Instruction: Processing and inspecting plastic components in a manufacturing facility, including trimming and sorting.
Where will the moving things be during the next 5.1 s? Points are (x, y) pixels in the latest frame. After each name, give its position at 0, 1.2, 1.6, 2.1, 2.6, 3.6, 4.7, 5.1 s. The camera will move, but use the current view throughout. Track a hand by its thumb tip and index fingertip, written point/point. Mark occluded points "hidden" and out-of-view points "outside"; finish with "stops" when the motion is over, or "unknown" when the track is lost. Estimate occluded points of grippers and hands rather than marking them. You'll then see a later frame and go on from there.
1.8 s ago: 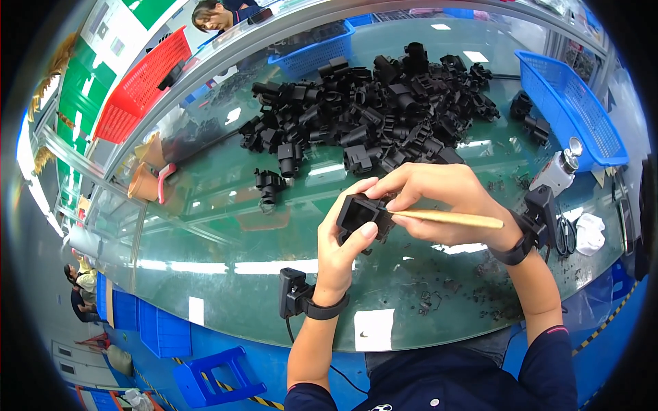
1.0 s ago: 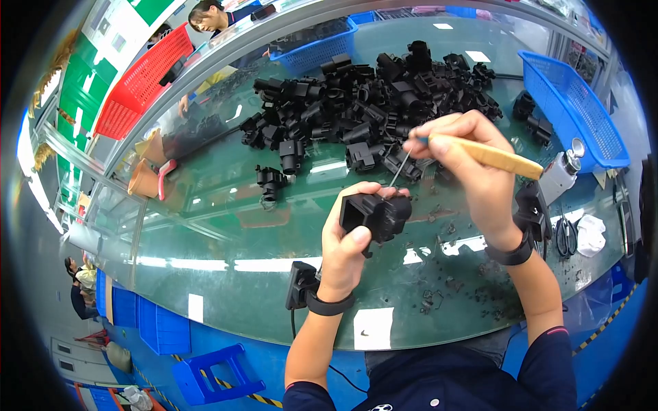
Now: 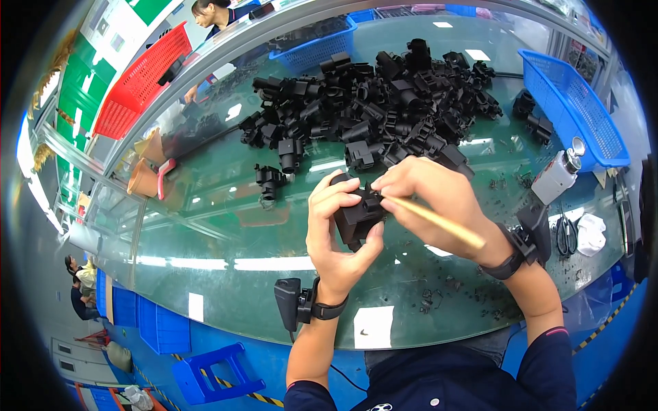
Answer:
black plastic housing: (358, 214) (357, 217) (357, 217) (357, 218) (362, 220) (347, 210) (345, 214) (342, 214)
trimming knife with tan handle: (432, 219) (433, 213) (434, 226) (434, 226) (424, 241) (427, 192) (448, 179) (419, 223)
left hand: (377, 225)/(354, 196) (378, 228)/(343, 190) (384, 225)/(350, 187) (381, 225)/(352, 187) (367, 209)/(358, 186) (355, 208)/(333, 183) (343, 208)/(330, 183) (342, 206)/(330, 183)
right hand: (392, 201)/(398, 197) (389, 219)/(391, 205) (393, 220)/(392, 206) (393, 219)/(393, 208) (387, 212)/(388, 209) (383, 198)/(384, 194) (401, 187)/(403, 180) (381, 224)/(381, 214)

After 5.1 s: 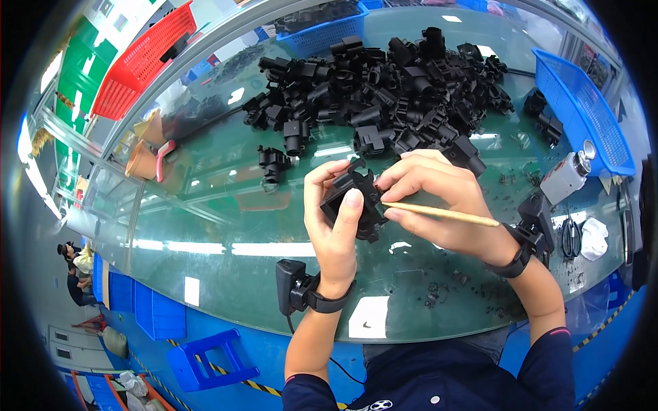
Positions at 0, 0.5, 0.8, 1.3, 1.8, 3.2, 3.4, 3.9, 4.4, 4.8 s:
black plastic housing: (355, 199) (357, 199) (360, 199) (353, 197) (346, 197) (369, 199) (375, 198) (369, 198) (376, 207) (379, 213)
trimming knife with tan handle: (437, 213) (431, 235) (429, 243) (447, 179) (439, 196) (422, 215) (422, 216) (473, 200) (475, 186) (446, 227)
left hand: (356, 190)/(343, 165) (368, 190)/(351, 168) (363, 183)/(358, 171) (344, 180)/(351, 163) (345, 196)/(322, 167) (349, 180)/(372, 175) (359, 179)/(378, 178) (356, 181)/(374, 170) (369, 202)/(364, 168) (374, 211)/(376, 177)
right hand: (396, 212)/(397, 201) (399, 213)/(397, 205) (396, 213)/(394, 210) (405, 184)/(403, 176) (392, 206)/(391, 195) (395, 210)/(387, 198) (398, 217)/(397, 206) (438, 150)/(404, 159) (429, 160)/(422, 140) (403, 212)/(410, 202)

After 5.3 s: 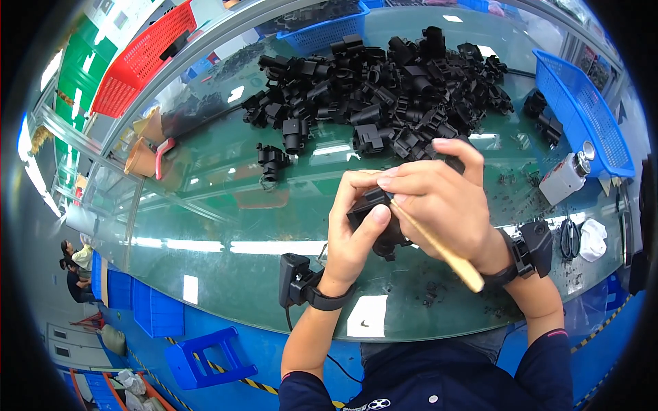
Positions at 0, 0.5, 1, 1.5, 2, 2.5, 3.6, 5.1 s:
black plastic housing: (378, 220) (341, 203) (339, 204) (347, 198) (329, 196) (329, 197) (368, 184) (448, 233)
trimming knife with tan handle: (436, 244) (458, 212) (450, 231) (473, 177) (429, 251) (436, 249) (440, 212) (525, 298)
dark-handled scissors: (569, 237) (569, 237) (569, 237) (569, 237) (569, 237) (569, 237) (569, 237) (491, 271)
left hand: (380, 210)/(379, 182) (288, 186)/(342, 162) (287, 187)/(338, 160) (300, 187)/(351, 154) (298, 200)/(305, 160) (310, 207)/(306, 167) (352, 194)/(361, 172) (436, 240)/(439, 204)
right hand: (399, 210)/(407, 207) (405, 212)/(412, 203) (404, 222)/(407, 216) (423, 171)/(426, 167) (380, 249)/(385, 238) (382, 241)/(391, 239) (393, 206)/(397, 196) (489, 293)/(504, 267)

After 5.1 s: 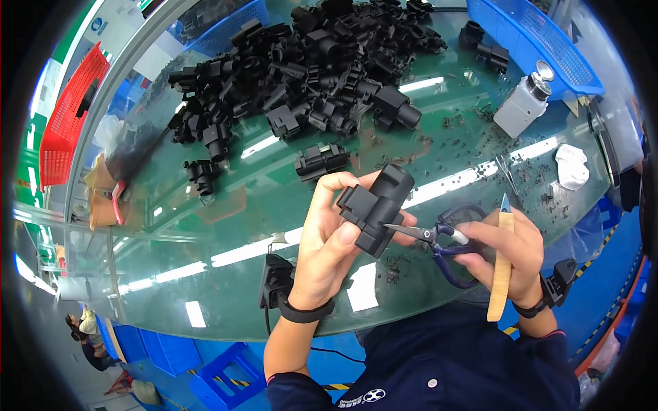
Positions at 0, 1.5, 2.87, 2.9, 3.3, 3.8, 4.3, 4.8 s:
black plastic housing: (376, 209) (373, 208) (387, 222) (385, 221) (392, 217) (382, 219) (378, 225) (379, 228)
trimming knife with tan handle: (502, 260) (505, 264) (467, 258) (465, 257) (464, 258) (474, 227) (518, 254) (511, 258)
dark-handled scissors: (445, 240) (449, 244) (439, 209) (439, 209) (439, 209) (449, 213) (476, 232) (461, 239)
left hand: (355, 225)/(361, 175) (381, 244)/(355, 179) (417, 272)/(379, 182) (418, 270)/(377, 179) (407, 253)/(393, 187) (400, 245)/(388, 186) (390, 238)/(385, 190) (388, 244)/(387, 197)
right hand: (456, 261)/(465, 229) (462, 264)/(466, 232) (424, 245)/(430, 225) (417, 252)/(425, 230) (420, 243)/(419, 243) (456, 216)/(465, 203) (478, 247)/(489, 218) (472, 257)/(477, 224)

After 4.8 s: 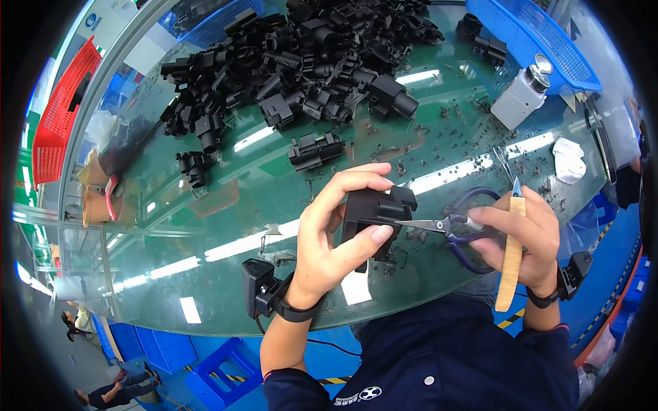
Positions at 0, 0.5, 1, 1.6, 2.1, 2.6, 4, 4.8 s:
black plastic housing: (376, 217) (381, 220) (384, 223) (382, 222) (384, 224) hidden (387, 222) (396, 225)
trimming knife with tan handle: (512, 248) (515, 245) (517, 247) (518, 255) (515, 257) (513, 259) (508, 259) (504, 227)
dark-handled scissors: (461, 228) (463, 229) (464, 230) (465, 234) (464, 236) (461, 238) (456, 237) (475, 207)
left hand: (387, 233)/(384, 185) (391, 243)/(390, 191) (395, 246)/(393, 191) stops
right hand: (471, 248)/(477, 214) (476, 248)/(479, 213) (477, 249)/(480, 214) (481, 253)/(482, 219) (480, 257)/(479, 223) (477, 258)/(476, 225) (473, 257)/(473, 223) (485, 215)/(493, 204)

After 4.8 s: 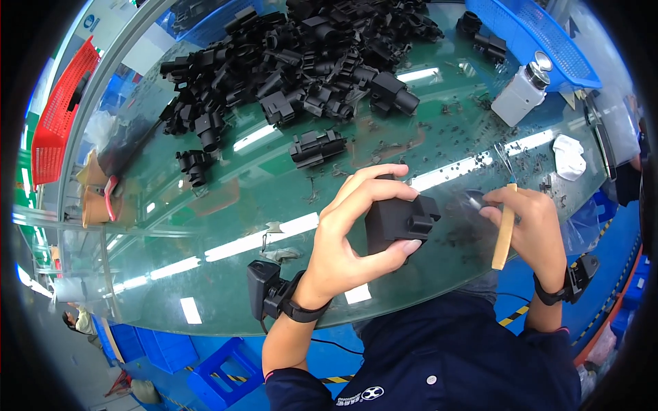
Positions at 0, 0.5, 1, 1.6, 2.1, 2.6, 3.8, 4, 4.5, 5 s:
black plastic housing: (400, 221) (397, 213) (402, 213) (407, 221) (402, 220) (408, 218) (393, 231) (395, 232) (401, 240) (389, 228)
trimming knife with tan handle: (506, 223) (491, 223) (473, 229) (482, 231) (480, 238) (491, 234) (480, 266) (475, 273) (518, 210) (505, 235)
dark-handled scissors: (477, 203) (459, 191) stops
left hand: (409, 246)/(407, 195) (415, 248)/(374, 158) (411, 237)/(396, 163) (411, 257)/(411, 164) (416, 273)/(404, 160) (416, 272)/(407, 164) (366, 202)/(403, 195) (372, 202)/(405, 197) (344, 233)/(404, 194) (356, 179)/(406, 201)
right hand: (488, 211)/(495, 200) (454, 205)/(452, 185) (432, 214)/(435, 196) (439, 212)/(445, 206) (443, 205)/(444, 203) (441, 216)/(445, 206) (432, 242)/(442, 234) (431, 237)/(438, 231) (478, 187)/(484, 178) (456, 208)/(455, 189)

